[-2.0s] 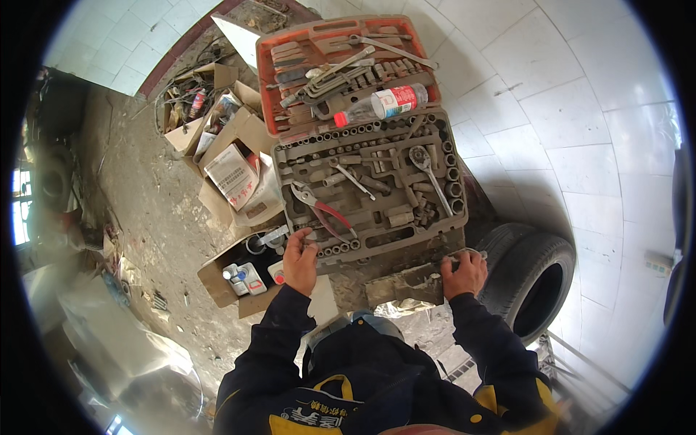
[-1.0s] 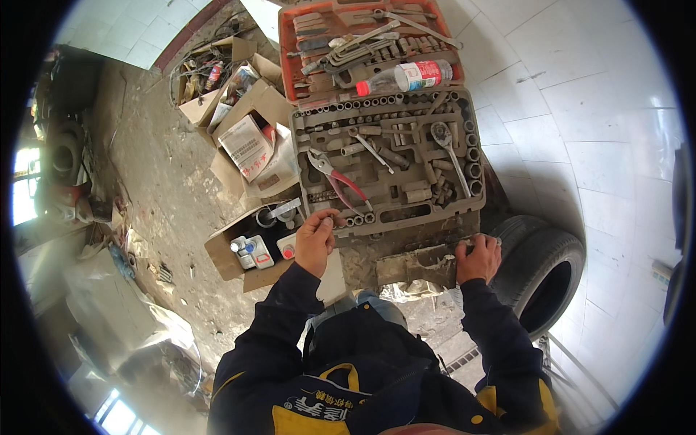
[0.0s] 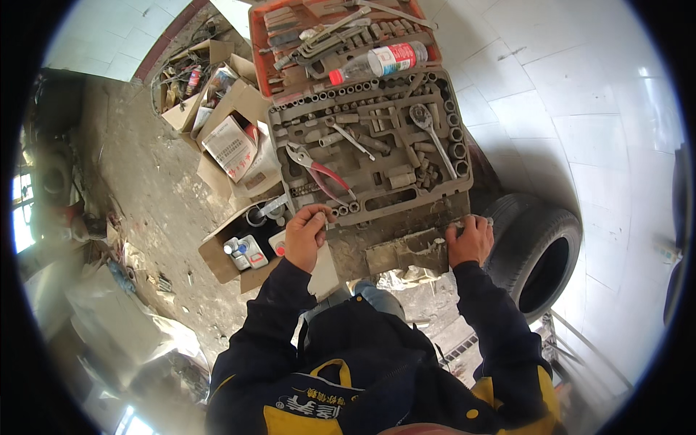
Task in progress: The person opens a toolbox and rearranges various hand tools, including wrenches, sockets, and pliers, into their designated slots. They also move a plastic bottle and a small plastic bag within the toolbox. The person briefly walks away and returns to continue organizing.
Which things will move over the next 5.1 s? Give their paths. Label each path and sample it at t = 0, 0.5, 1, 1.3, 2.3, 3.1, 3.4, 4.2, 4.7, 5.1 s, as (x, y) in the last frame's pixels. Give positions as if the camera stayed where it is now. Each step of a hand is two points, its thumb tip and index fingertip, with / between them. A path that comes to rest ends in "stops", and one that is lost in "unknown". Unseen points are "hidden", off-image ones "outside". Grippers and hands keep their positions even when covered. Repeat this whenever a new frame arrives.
small metal socket: (326, 215) (320, 217) (314, 214) (312, 209) (321, 126) hidden hidden (320, 144) (320, 144) (320, 153)
short dark metal bit socket: hidden hidden hidden hidden hidden (304, 118) (292, 117) (311, 132) (313, 131) (322, 132)
left hand: (320, 214)/(328, 211) (318, 216)/(325, 214) (310, 214)/(319, 211) (310, 210)/(316, 206) (318, 128)/(317, 122) (310, 118)/(306, 114) (292, 116)/(300, 112) (305, 133)/(316, 127) (309, 135)/(317, 128) (321, 138)/(323, 133)

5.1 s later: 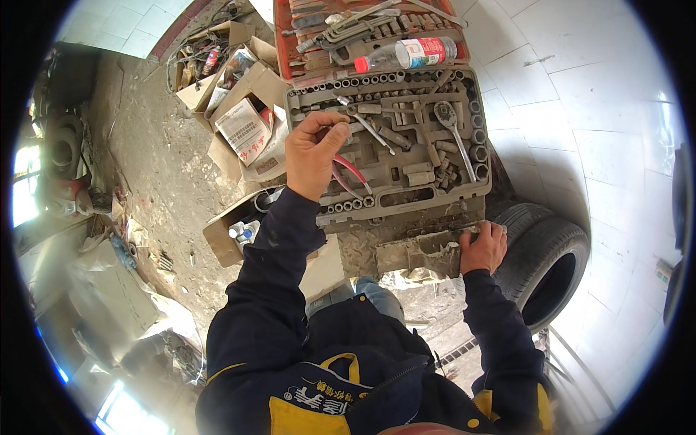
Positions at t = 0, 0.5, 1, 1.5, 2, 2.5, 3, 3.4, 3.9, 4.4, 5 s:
small metal socket: (340, 141) (339, 153) (329, 239) (367, 276) (404, 311) (411, 320) (410, 382) (388, 416) (368, 424) (373, 427) (317, 424)
short dark metal bit socket: (344, 120) (332, 136) (328, 227) (370, 280) (396, 303) (368, 297) (390, 366) (400, 417) (408, 429) (421, 428) outside
left hand: (342, 126)/(344, 121) (328, 138)/(331, 134) (323, 224)/(330, 223) (364, 283)/(372, 282) (395, 309)/(402, 303) (363, 309)/(379, 285) (390, 366)/(405, 358) (397, 418)/(406, 414) (408, 431)/(409, 429) (425, 429)/(425, 427) outside
right hand: (470, 235)/(479, 227) (468, 233)/(479, 226) (469, 231)/(480, 223) (471, 254)/(484, 237) (411, 310)/(404, 302) (413, 325)/(410, 315) (413, 386)/(412, 380) (385, 418)/(389, 413) (373, 426)/(370, 422) (373, 429)/(374, 425) (318, 426)/(317, 423)

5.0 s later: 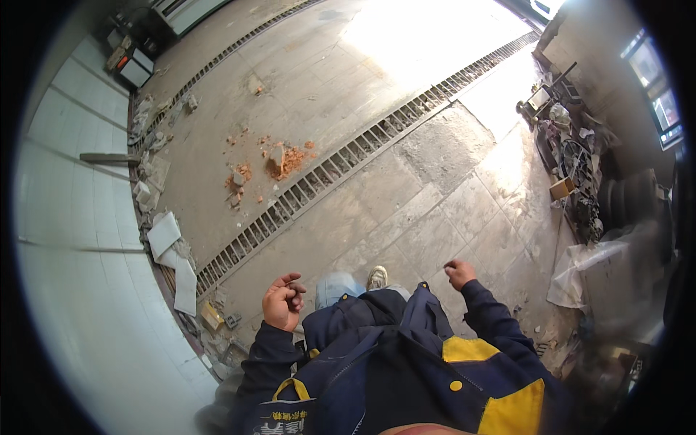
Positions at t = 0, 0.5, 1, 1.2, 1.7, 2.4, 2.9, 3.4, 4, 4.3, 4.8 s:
small metal socket: (446, 269) (479, 178) (493, 109) (487, 124) (455, 184) (330, 352) (344, 428) outside outside outside outside
short dark metal bit socket: (295, 289) hidden hidden hidden hidden hidden (424, 409) outside outside outside outside
left hand: (291, 294)/(295, 276) (344, 189)/(337, 191) (390, 37)/(390, 45) (403, 28)/(406, 33) (486, 72)/(491, 82) (472, 255)/(466, 267) (417, 410)/(417, 411) outside outside outside outside
right hand: (446, 269)/(445, 267) (483, 203)/(484, 206) (494, 108)/(490, 108) (480, 62)/(480, 63) (303, 151)/(298, 154) (319, 358)/(326, 356) (338, 433)/(342, 432) outside outside outside outside

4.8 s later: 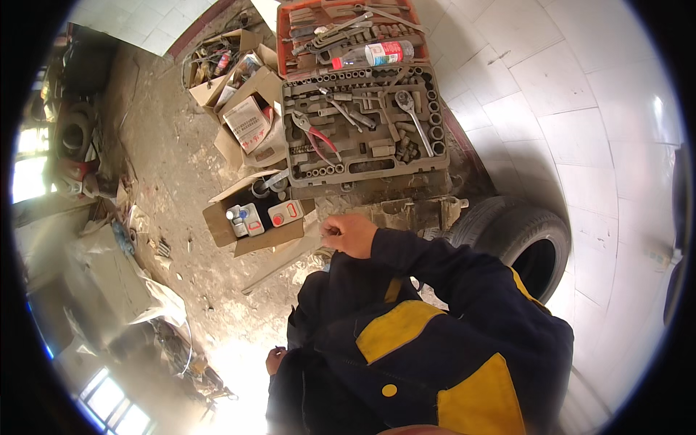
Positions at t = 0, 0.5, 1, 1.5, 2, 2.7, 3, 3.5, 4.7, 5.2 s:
small metal socket: (327, 232) (325, 226) (328, 225) (329, 224) (327, 226) (327, 224) (332, 202) (374, 86) (358, 87) (370, 102)
left hand: (285, 348)/(283, 349) (279, 342)/(277, 342) (285, 348)/(281, 346) (287, 348)/(282, 345) (286, 348)/(282, 346) (287, 349)/(284, 347) (289, 349)/(286, 347) (296, 354)/(293, 353) stops
right hand: (325, 241)/(328, 233) (320, 237)/(321, 228) (323, 236)/(325, 227) (324, 235)/(324, 225) (324, 237)/(324, 227) (324, 236)/(325, 226) (331, 204)/(334, 197) (373, 85)/(375, 81) (360, 83)/(356, 73) (374, 88)/(374, 86)

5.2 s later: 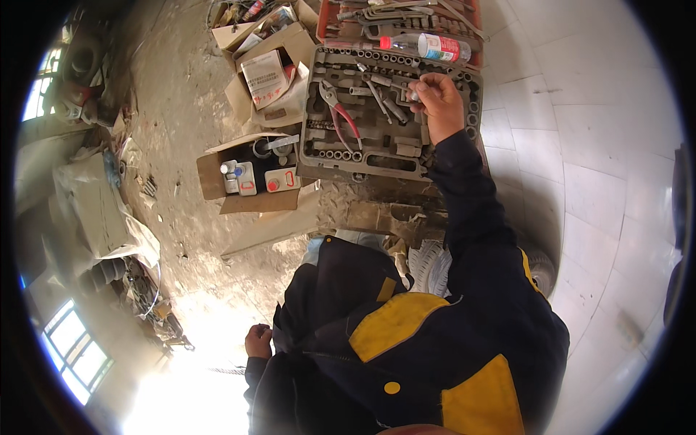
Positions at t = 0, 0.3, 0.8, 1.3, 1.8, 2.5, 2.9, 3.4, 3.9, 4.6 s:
clear plastic bottle with red cap and label: (428, 47) (428, 47) (428, 47) (428, 47) (428, 47) (428, 47) (426, 47) (420, 51) (439, 37) (418, 66)
small metal socket: (412, 96) (435, 104) (454, 105) (485, 111) (480, 124) hidden hidden hidden hidden hidden
left hand: (269, 331)/(266, 327) (262, 331)/(263, 325) (258, 322)/(261, 321) (256, 323)/(259, 317) (252, 313)/(257, 312) (256, 312)/(258, 313) (261, 319)/(260, 319) (267, 322)/(266, 321) (265, 315)/(264, 315) (263, 313)/(261, 313)
right hand: (421, 83)/(421, 80) (439, 92)/(436, 89) (451, 109)/(452, 100) (483, 114)/(483, 104) (481, 124)/(482, 119) (459, 116)/(456, 115) (435, 66)/(444, 41) (437, 49)/(439, 49) (453, 57)/(463, 46) (427, 69)/(439, 56)

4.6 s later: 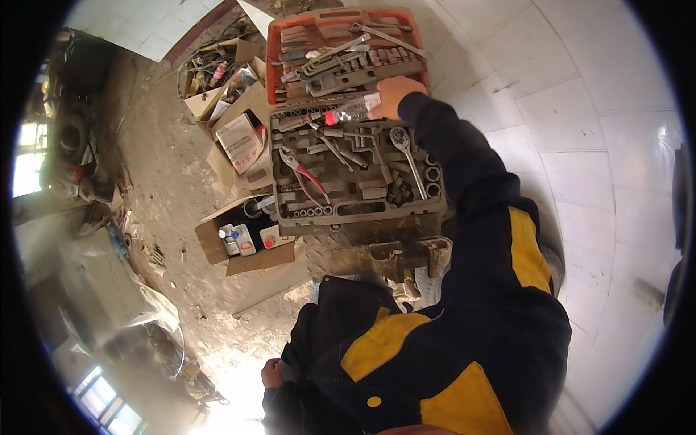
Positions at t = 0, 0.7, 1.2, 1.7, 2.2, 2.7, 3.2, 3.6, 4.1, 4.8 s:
clear plastic bottle with red cap and label: (367, 107) (370, 136) (370, 136) (370, 136) (370, 136) (370, 136) (369, 138) (360, 178) (350, 193) (305, 223)
gray socket holder rail with sockets: (359, 73) (349, 72) (343, 37) (344, 53) (348, 58) (346, 55) (354, 51) stops
left hand: (280, 361)/(279, 361) (289, 367)/(287, 367) (287, 361)/(284, 361) (292, 367)/(285, 364) (292, 360)/(286, 359) (293, 358)/(287, 358) (289, 352)/(286, 353) (282, 346)/(282, 347) (280, 347)/(279, 347) (285, 354)/(283, 353)
right hand: (375, 108)/(385, 90) (376, 83)/(379, 53) (378, 37)/(386, 31) (377, 38)/(383, 30) (381, 42)/(388, 34) (382, 45)/(393, 39) (363, 94)/(381, 94) (368, 149)/(389, 148) (378, 195)/(380, 162) (332, 242)/(341, 227)

